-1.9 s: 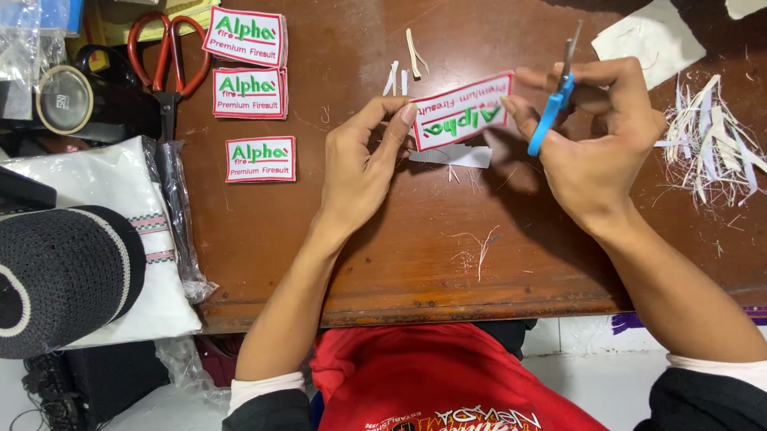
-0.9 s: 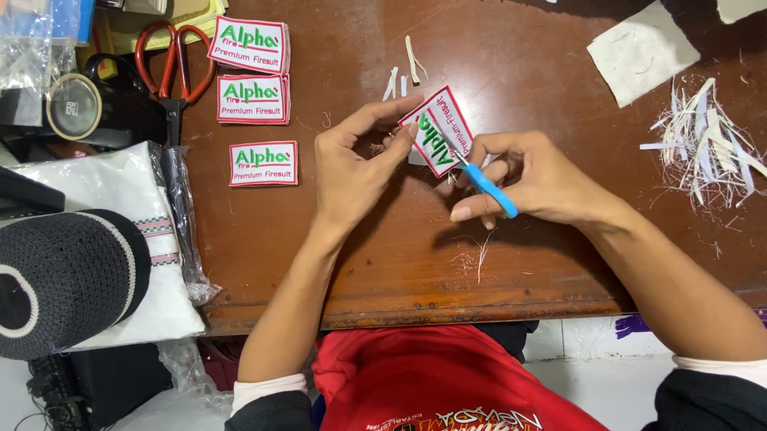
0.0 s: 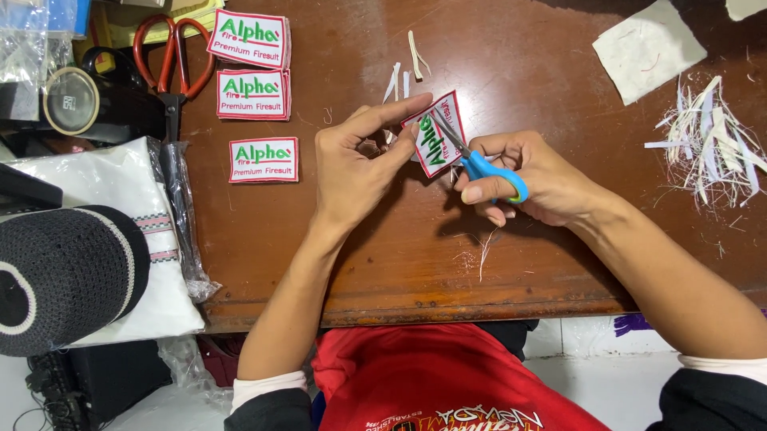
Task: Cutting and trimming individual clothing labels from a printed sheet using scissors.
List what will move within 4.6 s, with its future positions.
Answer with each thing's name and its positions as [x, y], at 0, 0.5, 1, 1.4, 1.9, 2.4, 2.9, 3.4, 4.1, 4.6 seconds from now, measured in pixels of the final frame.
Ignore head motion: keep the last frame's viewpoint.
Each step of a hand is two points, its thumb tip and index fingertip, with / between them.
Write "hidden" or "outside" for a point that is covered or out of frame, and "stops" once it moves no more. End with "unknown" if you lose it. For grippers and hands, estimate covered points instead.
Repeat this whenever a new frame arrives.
white Alpha label with red border: [437, 134] [444, 126] [445, 131] [444, 122] [450, 128] [459, 116] [450, 118] [445, 122] [452, 140] [449, 134]
small blue-handled scissors: [472, 159] [464, 162] [461, 167] [456, 168] [485, 145] [464, 172] [467, 167] [467, 168] [470, 163] [468, 170]
right hand: [456, 200]/[469, 191] [455, 209]/[456, 186] [451, 214]/[454, 189] [443, 215]/[451, 182] [464, 194]/[478, 164] [448, 223]/[460, 189] [454, 214]/[465, 190] [460, 217]/[467, 194] [462, 211]/[472, 186] [458, 219]/[479, 202]

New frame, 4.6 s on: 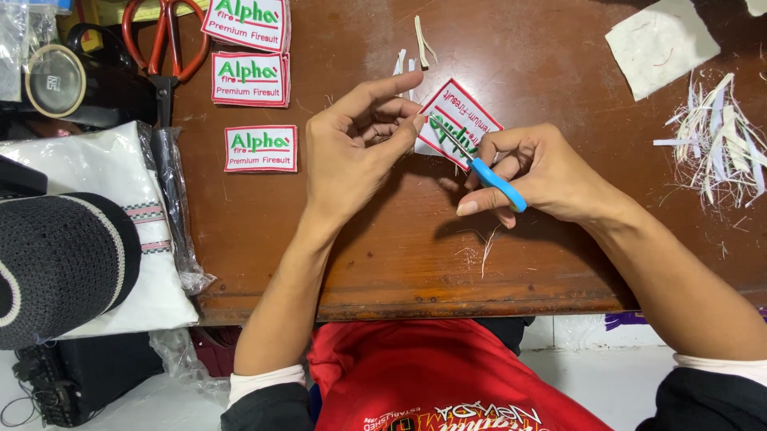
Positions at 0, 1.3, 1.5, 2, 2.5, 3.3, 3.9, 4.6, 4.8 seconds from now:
white Alpha label with red border: [459, 126] [487, 139] [498, 135] [492, 141] [492, 129] [485, 107] [485, 107] [481, 118] [475, 117]
small blue-handled scissors: [476, 164] [535, 100] [530, 112] [494, 151] [549, 110] [482, 158] [482, 157] [486, 159] [488, 161]
left hand: [422, 118]/[419, 76] [446, 134]/[445, 115] [457, 139]/[454, 115] [444, 133]/[448, 131] [446, 133]/[445, 128] [433, 119]/[431, 112] [429, 119]/[429, 114] [426, 130]/[428, 125] [423, 127]/[425, 123]
right hand: [465, 214]/[487, 197] [489, 135]/[536, 107] [490, 130]/[537, 107] [516, 143]/[514, 129] [498, 119]/[560, 91] [468, 207]/[483, 193] [467, 205]/[480, 192] [471, 210]/[488, 193] [478, 214]/[493, 192]

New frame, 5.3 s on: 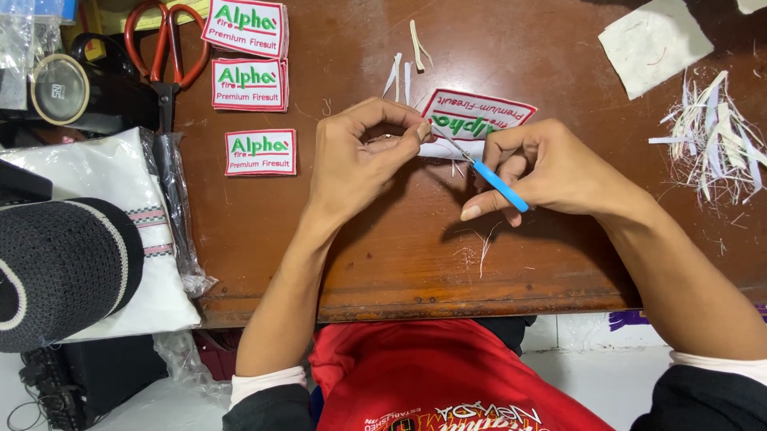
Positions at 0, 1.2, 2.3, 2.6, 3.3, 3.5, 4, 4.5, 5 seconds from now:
white Alpha label with red border: [476, 117] [475, 121] [489, 97] [453, 149] [415, 119] [417, 124] [440, 105] [445, 90] [450, 92]
small blue-handled scissors: [478, 166] [571, 79] [592, 53] [536, 92] [494, 152] [494, 150] [477, 156] stops
left hand: [424, 129]/[425, 126] [435, 141]/[432, 134] [457, 164]/[429, 131] [458, 164]/[449, 102] [418, 116]/[412, 99] [420, 119]/[397, 84] [421, 110]/[416, 91] [419, 114]/[416, 87] [416, 117]/[421, 92]
right hand: [468, 219]/[499, 196] [511, 111]/[569, 79] [531, 89]/[588, 59] [492, 136]/[535, 102] [478, 207]/[486, 180] [477, 205]/[482, 178] [462, 206]/[474, 181] [457, 216]/[468, 190] [460, 210]/[468, 188]

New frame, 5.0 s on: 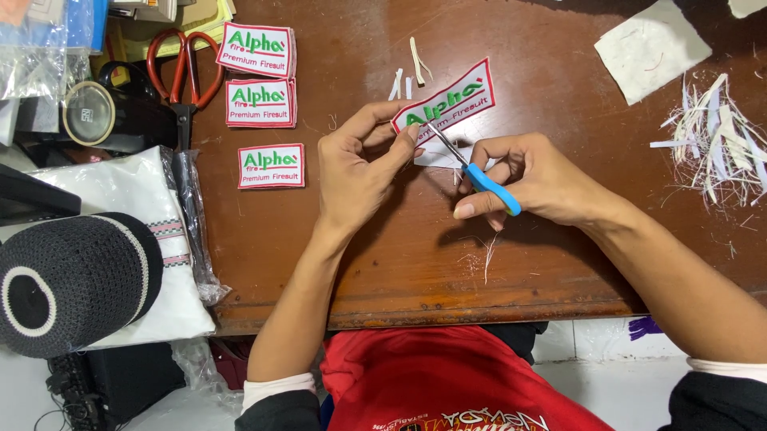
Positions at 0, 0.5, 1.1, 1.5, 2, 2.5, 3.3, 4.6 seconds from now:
white Alpha label with red border: [445, 105] [441, 97] [438, 94] [442, 99] [439, 91] [438, 89] stops
left hand: [414, 129]/[418, 106] [411, 125]/[411, 99] [416, 117]/[416, 108] [418, 122]/[416, 108] [421, 116]/[422, 115] [414, 117]/[416, 115] stops
right hand: [460, 217]/[468, 195] [456, 210]/[463, 189] [446, 218]/[452, 184] [453, 214]/[459, 191] [451, 208]/[461, 170] [458, 216]/[466, 186] [458, 217]/[466, 191] [454, 218]/[460, 187]

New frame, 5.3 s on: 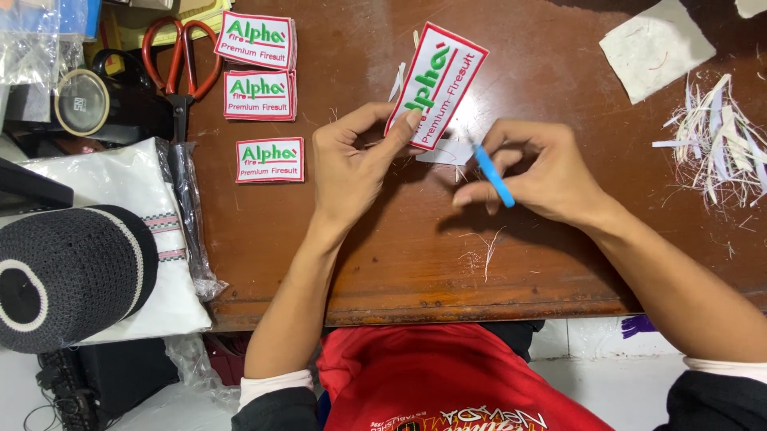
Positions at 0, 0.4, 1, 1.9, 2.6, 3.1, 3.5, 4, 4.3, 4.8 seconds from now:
white Alpha label with red border: [436, 86] [472, 100] [455, 109] [455, 122] [442, 130] [456, 115] [433, 107] [431, 112] stops
small blue-handled scissors: [481, 153] [519, 115] [512, 122] [494, 151] [488, 164] [527, 111] [484, 139] stops
left hand: [415, 110]/[419, 107] [457, 136]/[423, 87] [449, 139]/[449, 114] [460, 148]/[453, 141] [451, 151]/[449, 144] [445, 136]/[411, 146] [414, 128]/[424, 101] stops
right hand: [460, 203]/[474, 167] [472, 142]/[509, 120] [471, 153]/[506, 120] [497, 144]/[511, 132] [494, 151]/[500, 142] [484, 143]/[526, 122] [498, 146]/[501, 124] [504, 146]/[504, 132] [511, 145]/[504, 131] [517, 143]/[507, 131]

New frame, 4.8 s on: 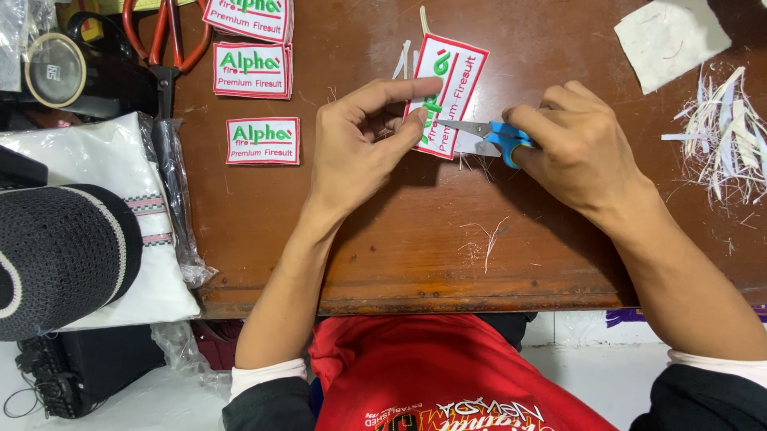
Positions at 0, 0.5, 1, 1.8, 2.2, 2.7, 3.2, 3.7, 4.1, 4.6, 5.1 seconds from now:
white Alpha label with red border: [446, 97] [444, 95] [449, 90] [441, 99] [440, 105] [461, 97] [472, 129] [468, 149] [447, 142] [444, 149] [443, 149]
small blue-handled scissors: [493, 132] [491, 134] [494, 127] [498, 123] [503, 122] [539, 110] [520, 119] [528, 112] [521, 127] [511, 137] [510, 138]
left hand: [419, 116]/[437, 86] [415, 117]/[436, 86] [431, 123]/[435, 92] [437, 136]/[438, 103] [441, 135]/[439, 105] [460, 136]/[457, 106] [471, 138]/[473, 109] [473, 139]/[472, 126] [447, 126]/[451, 117] stops
right hand: [526, 132]/[516, 119] [518, 131]/[517, 120] [529, 125]/[520, 113] [527, 116]/[526, 106] [544, 113]/[528, 101] [500, 128]/[539, 98] [485, 141]/[525, 109] [482, 150]/[530, 115] [503, 182]/[525, 138] [500, 179]/[515, 144] [500, 173]/[517, 141]

